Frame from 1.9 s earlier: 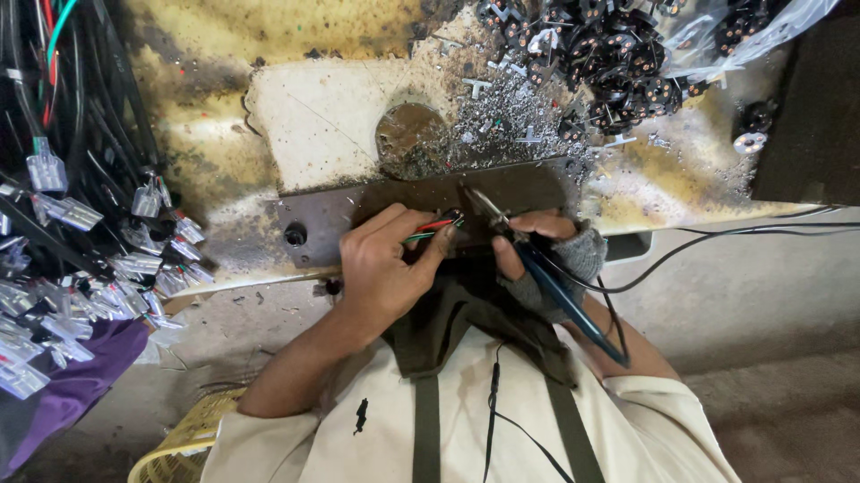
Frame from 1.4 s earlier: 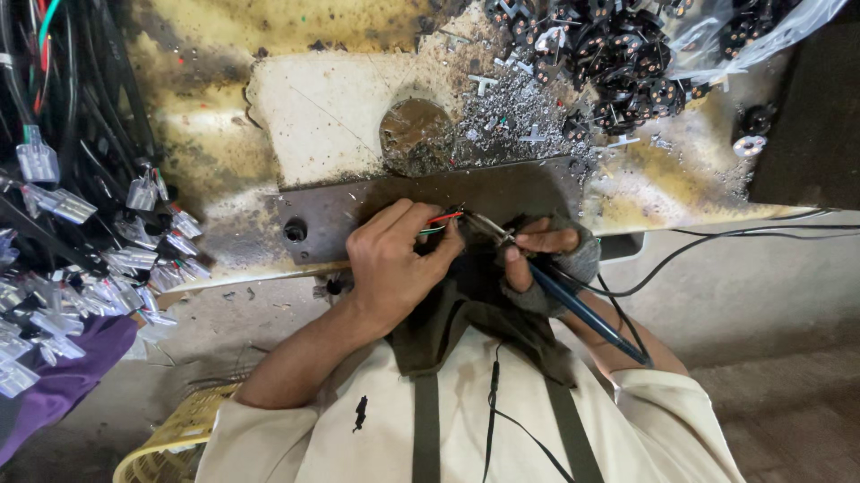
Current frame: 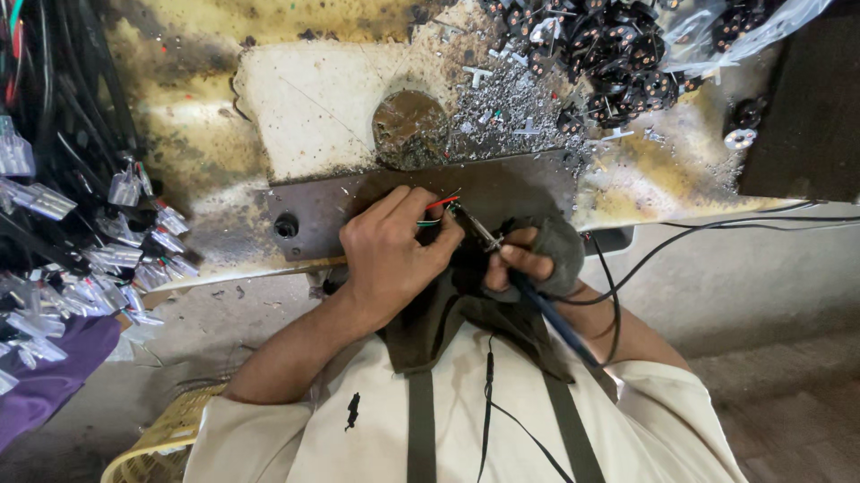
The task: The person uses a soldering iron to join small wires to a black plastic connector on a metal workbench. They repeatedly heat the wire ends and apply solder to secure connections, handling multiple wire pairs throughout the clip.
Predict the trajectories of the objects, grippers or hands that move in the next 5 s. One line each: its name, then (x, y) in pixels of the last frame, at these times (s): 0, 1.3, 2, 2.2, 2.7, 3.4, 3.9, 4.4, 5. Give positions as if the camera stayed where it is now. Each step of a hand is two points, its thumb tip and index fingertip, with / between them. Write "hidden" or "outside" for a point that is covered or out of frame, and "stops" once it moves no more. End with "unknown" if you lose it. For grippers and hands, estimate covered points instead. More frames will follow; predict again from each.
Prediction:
blue-handled soldering iron: (532, 294) (505, 242) (534, 223) (527, 233) (522, 256) (501, 260) (511, 256) (515, 296) (535, 289)
black cable with red and green wires: (430, 215) (434, 214) (444, 222) (397, 227) (402, 226) (410, 234) (422, 230) stops
small round black connector: (451, 207) hidden (458, 217) (434, 216) (441, 221) (438, 209) (446, 207) stops
left hand: (447, 213)/(431, 216) (445, 222)/(432, 207) (448, 224)/(444, 213) (414, 193)/(410, 197) (426, 208)/(417, 214) (439, 239)/(434, 234) (439, 219)/(424, 214) (442, 216)/(425, 216) (444, 213)/(428, 218)
right hand: (491, 257)/(506, 255) (457, 206)/(475, 209) (462, 207)/(481, 201) (452, 212)/(461, 206) (452, 246)/(457, 228) (454, 231)/(479, 224) (479, 222)/(504, 207) (486, 256)/(499, 257) (496, 252)/(511, 247)

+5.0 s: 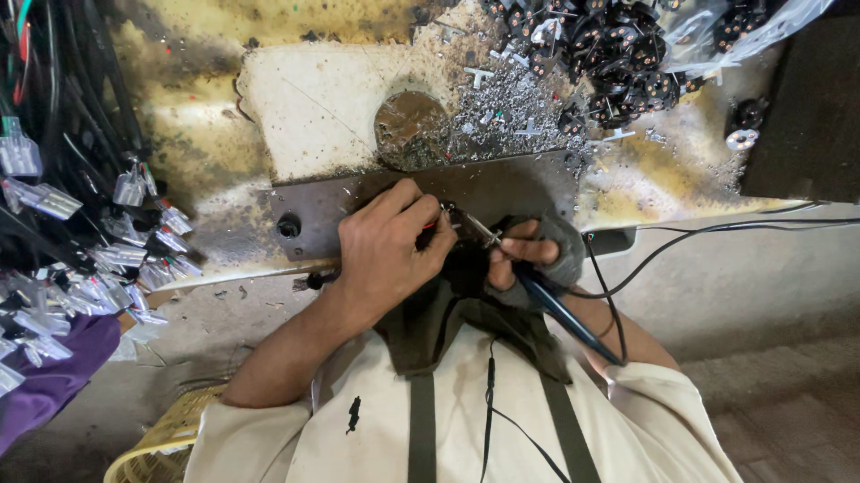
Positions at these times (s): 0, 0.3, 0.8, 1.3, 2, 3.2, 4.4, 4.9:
blue-handled soldering iron: (537, 291) (543, 292) (532, 299) (528, 299) (580, 126) (542, 233) (519, 236) (519, 240)
left hand: (446, 215)/(430, 219) (445, 215)/(427, 219) (445, 215)/(427, 219) (446, 213)/(427, 218) (445, 212)/(426, 218) (448, 212)/(431, 216) (122, 85)/outside (34, 125)/outside
right hand: (498, 254)/(513, 249) (502, 253)/(518, 249) (494, 259)/(506, 258) (483, 266)/(491, 263) (546, 87)/(581, 76) (482, 186)/(528, 154) (456, 204)/(505, 186) (456, 205)/(503, 183)

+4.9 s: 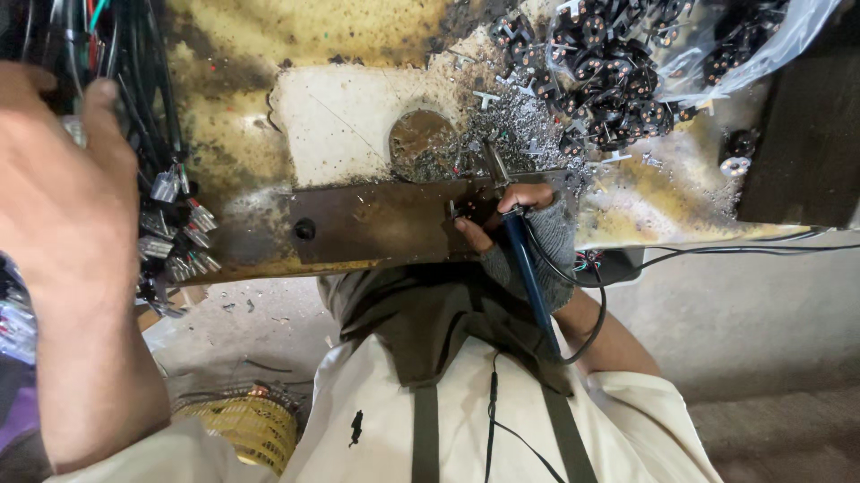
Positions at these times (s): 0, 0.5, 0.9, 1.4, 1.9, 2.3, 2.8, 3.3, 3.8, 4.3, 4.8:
blue-handled soldering iron: (523, 258) (541, 267) (559, 253) (550, 260) (552, 241) (538, 263) (545, 252) (541, 260) (508, 271) (550, 303) (548, 303)
black cable with red and green wires: hidden hidden (479, 242) (460, 231) (457, 239) (445, 231) (453, 225) (443, 254) (404, 195) (441, 231) (445, 230)
left hand: (90, 131)/(56, 110) (124, 225)/(83, 215) (452, 266)/(431, 274) (454, 237)/(453, 228) (455, 255)/(443, 227) (446, 235)/(443, 229) (423, 239)/(447, 200) (440, 251)/(442, 234) (425, 205)/(410, 204) (450, 233)/(443, 223) (452, 233)/(445, 222)
right hand: (463, 222)/(509, 202) (486, 232)/(519, 213) (496, 228)/(547, 207) (488, 227)/(514, 212) (481, 239)/(526, 191) (463, 237)/(466, 233) (468, 228)/(477, 222) (466, 232)/(467, 228) (482, 222)/(479, 231) (510, 260)/(530, 253) (508, 256)/(522, 248)

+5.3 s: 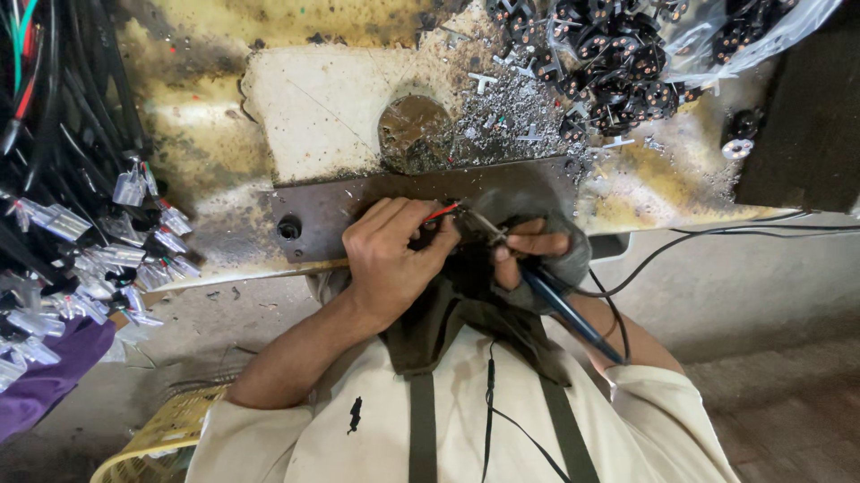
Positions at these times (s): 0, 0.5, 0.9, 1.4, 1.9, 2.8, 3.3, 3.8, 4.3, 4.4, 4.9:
blue-handled soldering iron: (544, 288) (550, 287) (532, 293) (546, 290) (549, 289) (560, 278) (605, 275) (649, 278) (573, 305) (575, 291) (544, 239)
small round black connector: (456, 207) (456, 207) (456, 207) (456, 207) (456, 207) (456, 207) (456, 207) (456, 207) (459, 205) (463, 208) (464, 230)
left hand: (446, 220)/(434, 214) (445, 216)/(433, 210) (447, 215)/(433, 211) (446, 213)/(434, 212) (446, 212)/(432, 212) (446, 212)/(432, 214) (446, 212)/(430, 216) (445, 212)/(429, 216) (450, 221)/(443, 192) (448, 205)/(444, 195) (451, 215)/(441, 215)
right hand: (504, 243)/(523, 236) (505, 242)/(522, 237) (500, 251)/(514, 248) (500, 249)/(516, 247) (508, 250)/(522, 246) (523, 235)/(542, 229) (592, 221)/(611, 207) (639, 224)/(632, 217) (540, 248)/(554, 245) (537, 243)/(551, 233) (462, 208)/(480, 198)

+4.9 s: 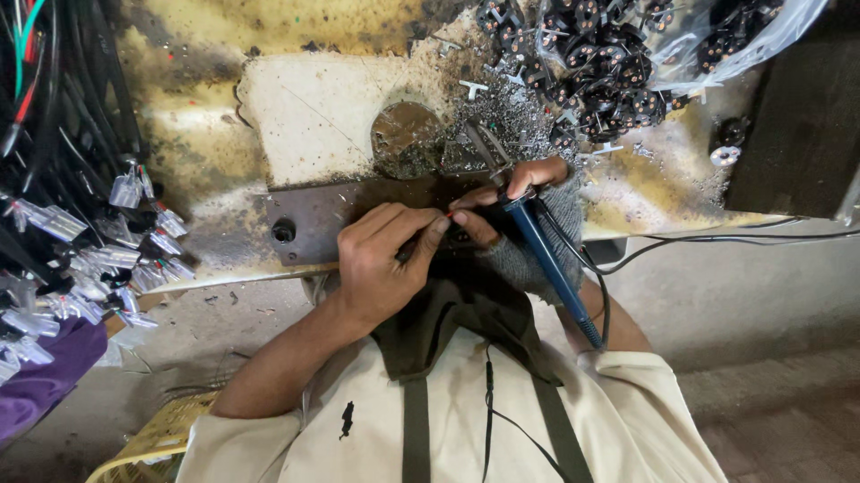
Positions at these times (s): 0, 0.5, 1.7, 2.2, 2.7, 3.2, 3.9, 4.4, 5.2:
blue-handled soldering iron: (537, 244) (521, 251) (495, 274) (492, 275) (489, 279) (529, 292) (529, 299) (536, 294) (556, 279)
black cable with red and green wires: (433, 224) (370, 197) (407, 243) (409, 225) (411, 229) (416, 227) (420, 217) (420, 220) (413, 219)
small round black connector: (456, 233) (406, 207) (435, 220) (430, 217) (438, 215) stops
left hand: (444, 220)/(435, 219) (387, 177)/(374, 189) (431, 244)/(421, 246) (422, 225)/(414, 200) (421, 224)/(415, 213) (425, 225)/(419, 216) (425, 218)/(414, 217) stops
right hand: (456, 213)/(474, 203) (446, 224)/(456, 205) (442, 245)/(465, 224) (438, 240)/(453, 225) (456, 242)/(448, 239) (486, 241)/(507, 230) (492, 256)/(511, 247) (494, 256)/(517, 249) (541, 239)/(563, 233)

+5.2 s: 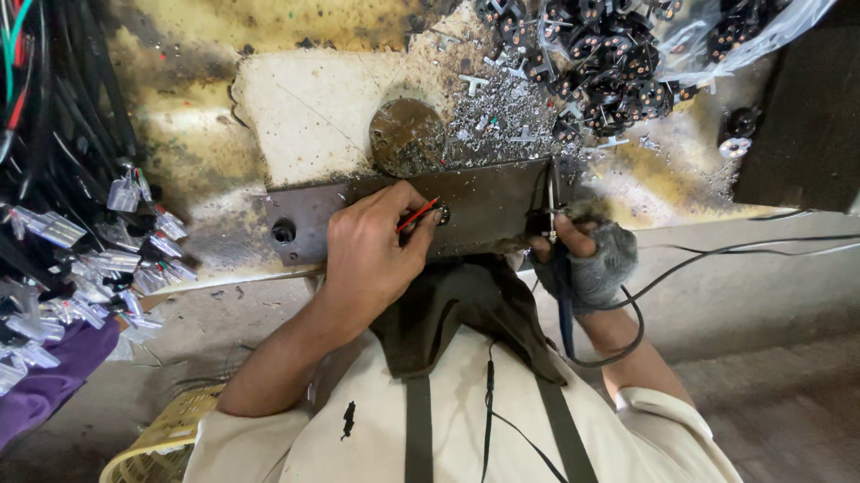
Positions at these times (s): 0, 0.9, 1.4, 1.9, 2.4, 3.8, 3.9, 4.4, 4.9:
blue-handled soldering iron: (562, 275) (574, 276) (586, 280) (520, 245) (502, 262) (506, 262) (504, 258) (585, 226) (494, 260)
left hand: (431, 215)/(416, 215) (429, 215)/(417, 213) (429, 215)/(415, 214) (430, 212)/(409, 214) (427, 213)/(410, 213) (431, 217)/(422, 214) (419, 210)/(407, 188) (414, 212)/(406, 205) (417, 216)/(413, 207)
right hand: (546, 235)/(569, 228) (570, 234)/(585, 225) (534, 251)/(541, 215) (451, 215)/(484, 188) (444, 234)/(461, 208) (461, 236)/(471, 207) (459, 230)/(458, 204) (519, 195)/(561, 157) (466, 204)/(444, 207)

